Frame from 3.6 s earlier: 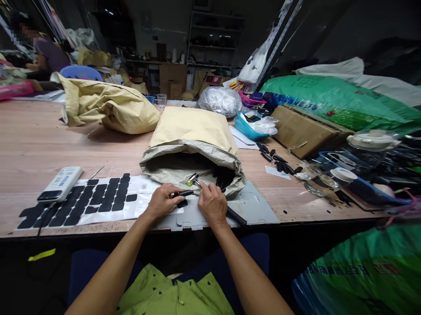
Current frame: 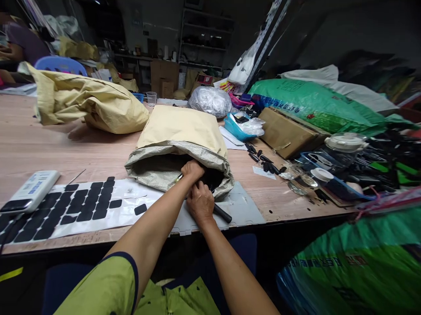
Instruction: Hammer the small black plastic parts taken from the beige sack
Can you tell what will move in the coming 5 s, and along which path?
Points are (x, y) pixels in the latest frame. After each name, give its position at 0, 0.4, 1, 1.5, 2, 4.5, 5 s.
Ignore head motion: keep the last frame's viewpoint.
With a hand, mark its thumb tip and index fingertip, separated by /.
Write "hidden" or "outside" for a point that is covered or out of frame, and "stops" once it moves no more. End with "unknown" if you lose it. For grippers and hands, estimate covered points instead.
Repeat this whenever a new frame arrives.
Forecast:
small hammer with yellow tip and black handle: (189, 186) (189, 184) (192, 190) (183, 207) (183, 199) (191, 185) (189, 185)
small black plastic part: hidden (180, 186) (172, 203) (170, 202) (172, 203) hidden hidden
left hand: (204, 170)/(197, 168) (181, 190)/(180, 188) (171, 205)/(171, 201) (171, 205)/(173, 200) (172, 205)/(172, 201) (207, 175)/(206, 172) (170, 196)/(169, 193)
right hand: (193, 191)/(191, 187) (192, 190)/(189, 182) (195, 195)/(191, 184) (189, 213)/(182, 200) (187, 203)/(182, 193) (193, 192)/(194, 189) (191, 189)/(190, 182)

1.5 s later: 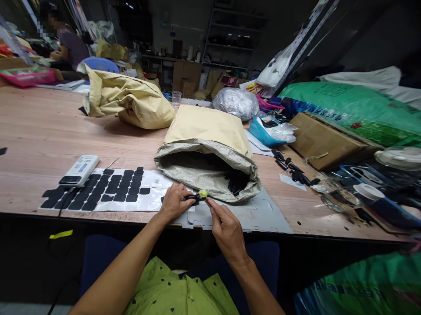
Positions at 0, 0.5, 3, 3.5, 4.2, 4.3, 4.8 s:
small hammer with yellow tip and black handle: (208, 202) (208, 195) (214, 184) (212, 183) (216, 188) (210, 194) (207, 199)
small black plastic part: hidden hidden hidden (197, 187) (191, 195) stops
left hand: (194, 199)/(195, 195) (194, 200)/(194, 196) (231, 176)/(229, 172) (195, 190)/(194, 188) (192, 197)/(193, 193) stops
right hand: (214, 209)/(207, 196) (212, 199)/(207, 189) (215, 191)/(216, 188) (214, 187)/(213, 180) (219, 191)/(214, 182) (215, 198)/(210, 189) (211, 203)/(205, 194)

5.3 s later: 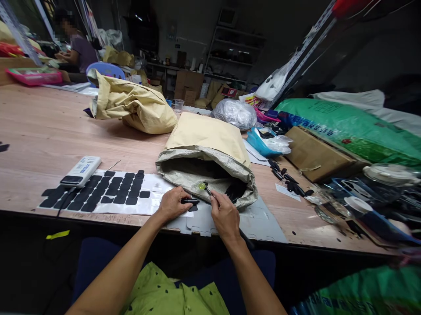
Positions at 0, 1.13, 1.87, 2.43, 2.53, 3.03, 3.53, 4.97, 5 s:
small hammer with yellow tip and black handle: (210, 193) (210, 191) (213, 192) (210, 190) (209, 190) (214, 201) (208, 204) (211, 190) (211, 190)
small black plastic part: hidden hidden hidden (198, 196) (193, 203) (192, 202) (192, 201) (201, 269) (198, 265)
right hand: (213, 197)/(211, 190) (212, 194)/(212, 189) (211, 195)/(211, 192) (212, 194)/(211, 189) (212, 194)/(211, 189) (217, 204)/(212, 193) (212, 210)/(206, 198) (215, 195)/(212, 188) (215, 196)/(212, 188)

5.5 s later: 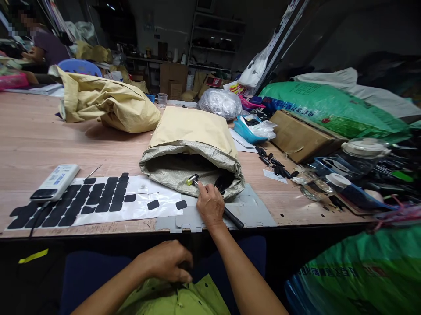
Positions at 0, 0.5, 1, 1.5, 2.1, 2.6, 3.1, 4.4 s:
small hammer with yellow tip and black handle: (199, 186) (200, 186) (201, 187) (204, 183) (199, 202) (199, 192) (199, 184) (200, 185)
small black plastic part: hidden hidden (206, 177) (184, 202) (184, 202) (184, 200) (187, 198) hidden
left hand: (189, 283)/(194, 274) (221, 182)/(219, 178) (205, 181)/(206, 178) (184, 203)/(184, 200) (185, 204)/(185, 201) (184, 204)/(184, 200) (184, 197)/(185, 201) (223, 181)/(224, 184)
right hand: (204, 191)/(199, 182) (202, 193)/(204, 183) (202, 192)/(200, 186) (208, 187)/(203, 177) (203, 208)/(198, 196) (203, 196)/(198, 186) (203, 189)/(200, 181) (201, 189)/(200, 181)

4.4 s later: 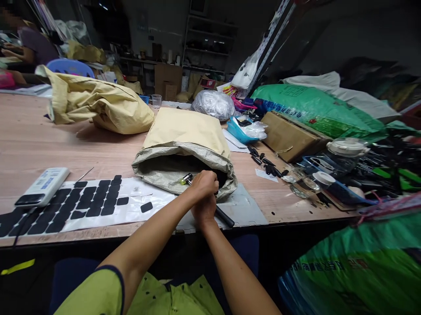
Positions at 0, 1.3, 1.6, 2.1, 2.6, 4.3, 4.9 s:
small hammer with yellow tip and black handle: (194, 186) (192, 186) (197, 188) (190, 200) (194, 187) stops
left hand: (216, 182)/(217, 184) (178, 202)/(177, 198) (177, 202)/(178, 198) (177, 203)/(178, 197) (177, 202)/(177, 198) (172, 270)/(177, 263) unknown
right hand: (195, 190)/(194, 182) (196, 190)/(193, 181) (200, 192)/(195, 182) (193, 205)/(187, 195) (197, 189)/(194, 181) (195, 191)/(193, 182) (191, 184)/(190, 180)

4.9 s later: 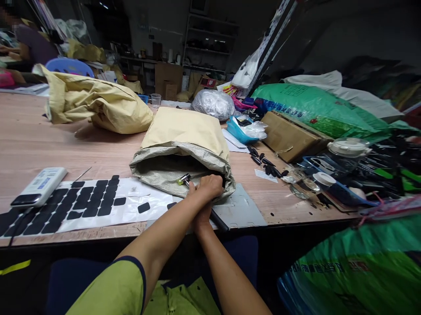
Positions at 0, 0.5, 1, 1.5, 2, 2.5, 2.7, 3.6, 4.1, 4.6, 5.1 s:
small hammer with yellow tip and black handle: (190, 186) (190, 186) (188, 187) (189, 199) (184, 200) (194, 186) stops
small black plastic part: hidden (215, 176) (171, 200) (172, 200) (172, 199) (172, 200) (173, 199) hidden hidden hidden hidden
right hand: (189, 184)/(188, 180) (188, 191)/(186, 185) (192, 192)/(190, 183) (192, 205)/(188, 194) (188, 209)/(183, 197) (196, 190)/(192, 183) (196, 189)/(193, 183) (196, 190)/(193, 183) (197, 192)/(196, 184) (192, 188)/(191, 177) (192, 191)/(192, 187)

